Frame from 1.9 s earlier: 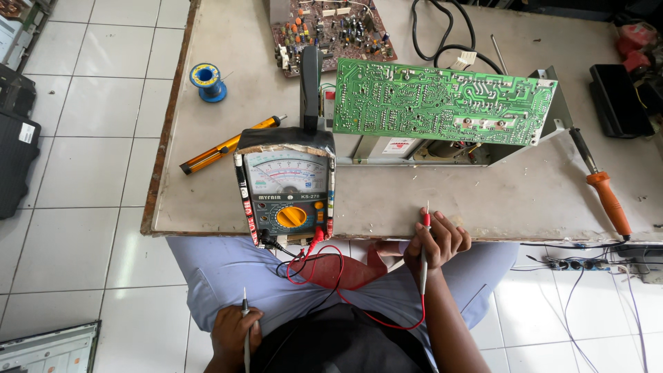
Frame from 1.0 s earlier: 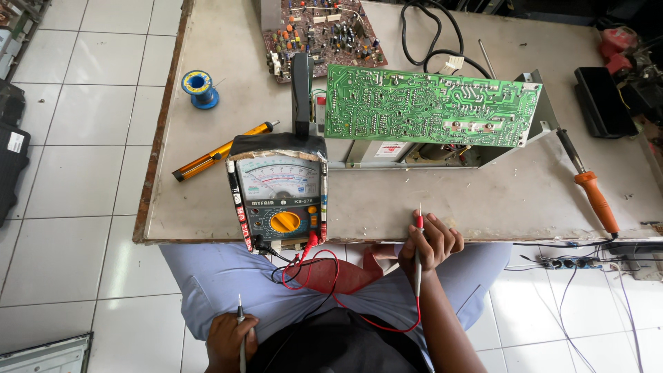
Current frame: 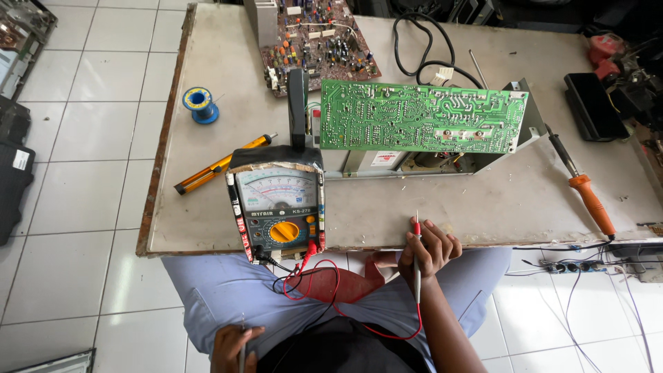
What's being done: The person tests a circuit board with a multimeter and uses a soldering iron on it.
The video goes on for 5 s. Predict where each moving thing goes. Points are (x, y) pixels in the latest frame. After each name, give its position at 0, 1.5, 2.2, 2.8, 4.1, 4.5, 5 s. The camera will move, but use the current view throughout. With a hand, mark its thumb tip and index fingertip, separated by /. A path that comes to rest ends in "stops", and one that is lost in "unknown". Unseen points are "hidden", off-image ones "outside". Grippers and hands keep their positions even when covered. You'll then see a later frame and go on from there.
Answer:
red-tipped multimeter probe: (416, 262) (431, 274) (472, 158) (451, 140) (358, 241) (352, 242) (360, 237)
gray multimeter probe with black lead: (242, 352) (302, 149) (303, 150) (301, 153) (227, 172) (208, 212) (211, 224)
left hand: (253, 352)/(250, 329) (336, 129)/(331, 92) (339, 130)/(336, 101) (338, 129)/(336, 102) (230, 137)/(227, 96) (196, 182)/(210, 154) (198, 195)/(200, 163)
right hand: (418, 242)/(409, 237) (428, 251)/(418, 242) (443, 134)/(445, 125) (419, 120)/(417, 119) (323, 232)/(354, 234) (323, 227)/(348, 234) (325, 225)/(353, 228)

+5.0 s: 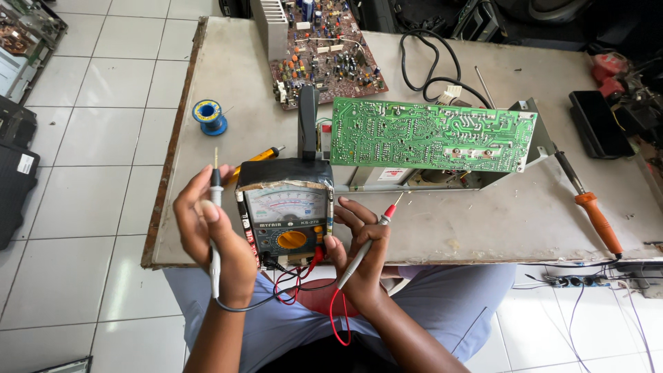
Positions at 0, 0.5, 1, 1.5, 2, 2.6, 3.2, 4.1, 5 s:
red-tipped multimeter probe: (364, 250) (372, 262) (369, 264) (374, 264) (440, 199) (430, 156) (427, 154) (424, 153) (432, 152)
gray multimeter probe with black lead: (215, 234) (271, 183) (310, 175) stops
analog multimeter with orange dial: (288, 212) (304, 216) stops
left hand: (204, 205)/(207, 173) (303, 152)/(307, 127) (344, 152)/(334, 121) (343, 150)/(333, 119) (347, 154)/(337, 119) stops
right hand: (329, 237)/(357, 239) (356, 257)/(361, 251) (351, 256)/(358, 251) (361, 256)/(362, 251) (435, 182)/(430, 157) (403, 127)/(404, 128) (398, 128)/(395, 127) (394, 128)/(394, 130) (407, 125)/(406, 128)

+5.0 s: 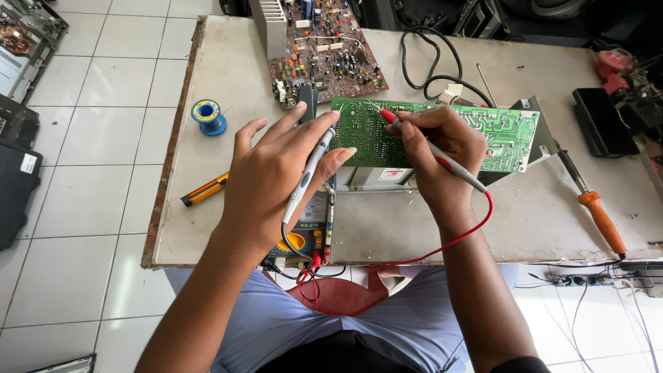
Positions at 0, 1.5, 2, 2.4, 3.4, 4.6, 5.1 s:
red-tipped multimeter probe: (432, 150) (432, 159) (428, 159) (431, 158) (432, 162) (444, 174) (446, 169)
right hand: (407, 123)/(406, 126) (403, 130)/(403, 137) (398, 131)/(399, 138) (404, 130)/(401, 135) (406, 132)/(403, 136) (429, 144)/(421, 147) (426, 142)/(421, 145)

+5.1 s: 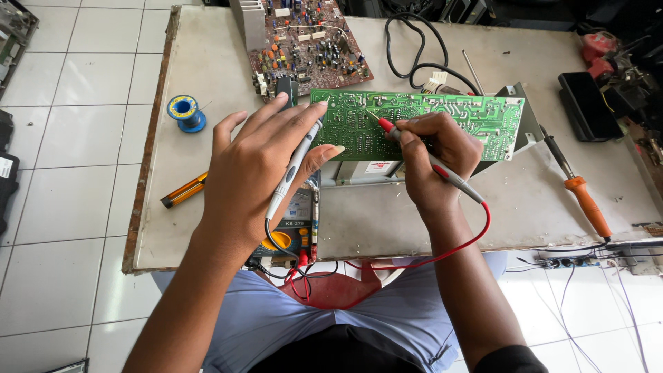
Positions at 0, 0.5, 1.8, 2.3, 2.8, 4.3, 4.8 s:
red-tipped multimeter probe: (431, 161) (433, 162) (441, 176) stops
right hand: (410, 133)/(405, 137) (412, 137)/(406, 139) (418, 149)/(415, 152) stops

